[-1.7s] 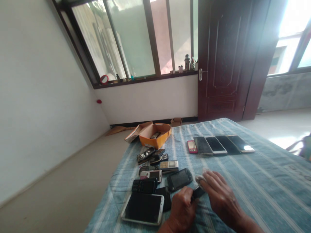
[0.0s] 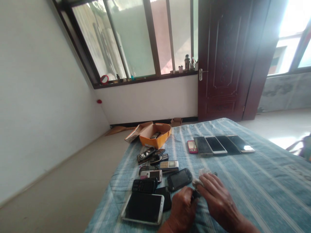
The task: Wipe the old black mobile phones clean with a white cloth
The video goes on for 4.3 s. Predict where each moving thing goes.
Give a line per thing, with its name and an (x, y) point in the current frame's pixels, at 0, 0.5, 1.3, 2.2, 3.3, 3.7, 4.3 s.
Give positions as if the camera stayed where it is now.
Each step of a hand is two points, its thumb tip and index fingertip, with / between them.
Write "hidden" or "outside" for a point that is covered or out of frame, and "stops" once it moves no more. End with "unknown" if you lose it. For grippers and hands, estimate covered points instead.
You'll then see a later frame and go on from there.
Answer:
white cloth: (198, 181) (199, 179) (200, 178) stops
left hand: (200, 199)/(196, 200) (198, 198)/(195, 200) (195, 199)/(195, 201) (193, 201)/(195, 202) (195, 201)/(195, 201) (196, 201)/(196, 202) (199, 200)/(196, 201)
right hand: (205, 191)/(196, 186) (207, 188)/(198, 184) (207, 186)/(199, 183) (209, 184)/(202, 180) (208, 183)/(201, 179) (208, 183)/(201, 179) (208, 185)/(200, 181)

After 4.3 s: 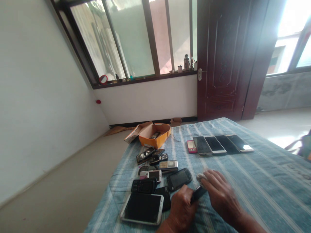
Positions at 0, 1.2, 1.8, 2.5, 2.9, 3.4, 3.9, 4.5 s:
black mobile phone: (199, 192) (200, 191) (199, 191) (199, 191) (199, 193) (201, 190) (198, 185) (198, 186)
white cloth: (201, 176) (204, 173) (201, 172) (200, 173) (200, 173) (202, 171) (203, 171) (201, 169)
left hand: (199, 200)/(195, 201) (194, 201)/(195, 203) (195, 198)/(198, 201) (197, 196)/(200, 196) (200, 196)/(200, 200) (198, 196)/(198, 202) (196, 192)/(195, 199) (195, 193)/(195, 200)
right hand: (207, 185)/(199, 181) (210, 181)/(202, 176) (210, 183)/(199, 176) (208, 186)/(197, 178) (209, 185)/(198, 177) (211, 181)/(201, 171) (208, 182)/(198, 173) (212, 182)/(201, 168)

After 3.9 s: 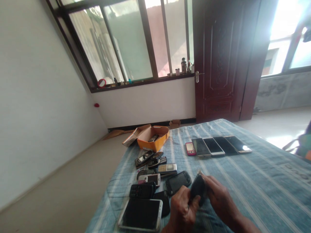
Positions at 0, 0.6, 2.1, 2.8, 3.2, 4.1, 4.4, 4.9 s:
black mobile phone: (198, 188) (197, 190) (197, 200) (199, 190) (197, 197) (199, 191) (202, 191) (204, 195)
white cloth: (202, 174) (200, 171) (194, 177) (201, 170) (197, 175) (200, 173) (205, 170) (204, 179)
left hand: (195, 196)/(194, 204) (194, 197)/(194, 204) (196, 194)/(198, 198) (196, 192)/(196, 201) (196, 192)/(198, 201) (197, 192)/(197, 200) (199, 193)/(199, 202) (202, 195)/(202, 202)
right hand: (208, 185)/(198, 176) (211, 185)/(200, 171) (205, 193)/(192, 184) (209, 182)/(197, 173) (205, 191)/(192, 183) (206, 184)/(194, 176) (208, 180)/(199, 174) (208, 185)/(201, 182)

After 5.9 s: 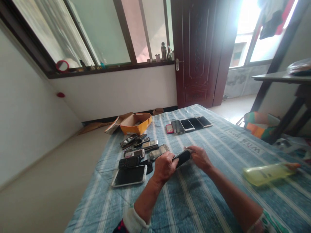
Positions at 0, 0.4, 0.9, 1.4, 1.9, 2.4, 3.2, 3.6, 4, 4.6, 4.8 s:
black mobile phone: (181, 159) (176, 163) (178, 162) (173, 165) (173, 166) (176, 161) (172, 166) (175, 163) (177, 163) (177, 163) (173, 166)
white cloth: (188, 150) (186, 152) (172, 154) (182, 150) (178, 154) (180, 150) (176, 157) (180, 151) (182, 151) (181, 151) (177, 157)
left hand: (176, 159)/(174, 162) (169, 167)/(170, 166) (169, 166)/(168, 171) (169, 167)/(169, 167) (170, 168)/(171, 168) (172, 165)/(172, 166) (174, 167)/(174, 167) (174, 167)/(173, 165) (174, 167)/(174, 165) (175, 167)/(174, 166) (174, 167)/(174, 168)
right hand: (191, 153)/(184, 152) (190, 155)/(182, 152) (167, 165)/(167, 169) (181, 156)/(176, 154) (180, 159)/(175, 157) (181, 154)/(177, 153) (177, 163)/(172, 163) (182, 156)/(178, 156) (183, 155)/(179, 156) (183, 155)/(179, 155) (177, 164)/(174, 163)

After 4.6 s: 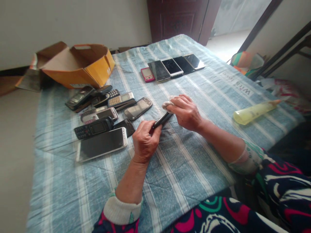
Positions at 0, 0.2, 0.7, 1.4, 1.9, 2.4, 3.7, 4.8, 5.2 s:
black mobile phone: (162, 120) (157, 125) (161, 121) (160, 122) (157, 124) (154, 127) (158, 123) (156, 125) (152, 121)
white cloth: (167, 104) (162, 113) (165, 105) (167, 103) (160, 110) (156, 114) (162, 107) (162, 109) (160, 107)
left hand: (160, 126)/(159, 124) (159, 126)/(158, 127) (158, 127)/(158, 126) (156, 128)/(158, 129) (155, 129)/(158, 129) (156, 129)/(157, 130) (155, 130)/(157, 130) (153, 132)/(153, 133) (149, 127)/(150, 126)
right hand: (170, 110)/(164, 110) (164, 123)/(158, 121) (168, 112)/(161, 110) (171, 111)/(163, 108) (166, 118)/(157, 115) (163, 123)/(154, 121) (168, 114)/(159, 111) (167, 114)/(158, 112) (169, 114)/(156, 108)

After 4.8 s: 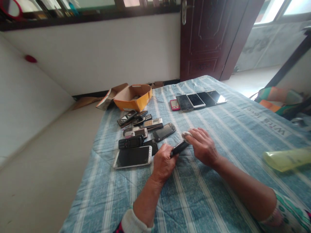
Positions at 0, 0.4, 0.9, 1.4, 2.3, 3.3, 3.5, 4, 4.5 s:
black mobile phone: (179, 148) (177, 143) (180, 130) (183, 129) (173, 128) (173, 131) (174, 130) (184, 131) (180, 131)
white cloth: (187, 135) (186, 133) (188, 123) (188, 121) (179, 127) (180, 129) (184, 129) (186, 122) (182, 121)
left hand: (176, 154)/(176, 155) (174, 148)/(174, 148) (179, 133)/(182, 134) (184, 137)/(184, 138) (180, 132)/(179, 130) (179, 133)/(177, 132) (179, 135)/(172, 127) (183, 136)/(184, 135) (178, 134)/(180, 130)
right hand: (191, 140)/(183, 136) (193, 140)/(182, 134) (194, 128)/(185, 119) (193, 126)/(186, 119) (183, 135)/(175, 127) (185, 135)/(177, 132) (190, 131)/(181, 130) (192, 127)/(183, 125) (186, 131)/(181, 119)

